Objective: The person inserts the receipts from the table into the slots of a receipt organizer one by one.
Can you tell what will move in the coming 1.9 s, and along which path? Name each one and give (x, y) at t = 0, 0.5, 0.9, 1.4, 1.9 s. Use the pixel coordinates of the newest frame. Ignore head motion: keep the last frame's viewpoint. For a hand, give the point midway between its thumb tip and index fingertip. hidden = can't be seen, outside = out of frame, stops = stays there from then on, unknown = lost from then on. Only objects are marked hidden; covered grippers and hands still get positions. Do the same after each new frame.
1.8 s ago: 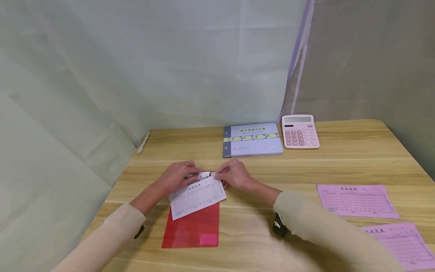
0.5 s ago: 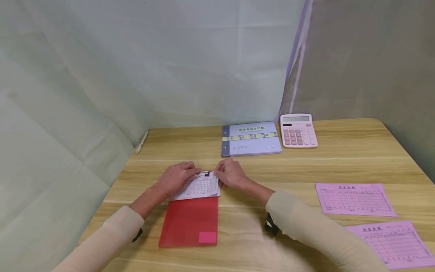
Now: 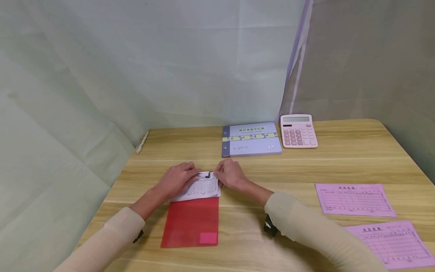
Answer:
right hand: (207, 175) (207, 176) (207, 176) (212, 171) (230, 163)

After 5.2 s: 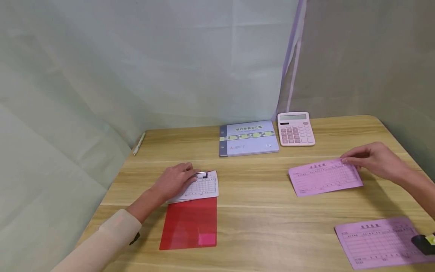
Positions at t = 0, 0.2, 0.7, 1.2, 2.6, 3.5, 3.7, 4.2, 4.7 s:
pink receipt: (325, 177) (305, 175) (250, 182) (211, 201) (194, 191) (194, 187) stops
right hand: (336, 160) (315, 159) (259, 165) (219, 181) (204, 177) (203, 176) (203, 175) (207, 175) (209, 178)

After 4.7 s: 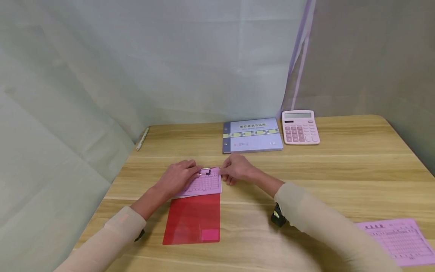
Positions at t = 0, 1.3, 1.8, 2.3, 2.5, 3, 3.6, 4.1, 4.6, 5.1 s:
pink receipt: (396, 241) (396, 241) (396, 241) (387, 232) (384, 228) (382, 228) (342, 200) (273, 187) (232, 192) (209, 196)
right hand: (212, 175) (342, 195) (386, 215) unknown

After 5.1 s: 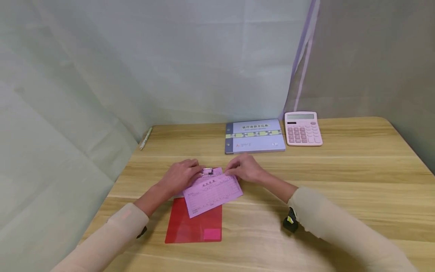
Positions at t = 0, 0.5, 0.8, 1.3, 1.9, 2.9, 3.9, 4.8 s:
pink receipt: (211, 195) (208, 192) (209, 193) (198, 188) (199, 190) (197, 183) stops
right hand: (219, 173) (215, 170) (217, 172) (211, 174) (209, 175) (209, 174) (209, 174) (213, 171)

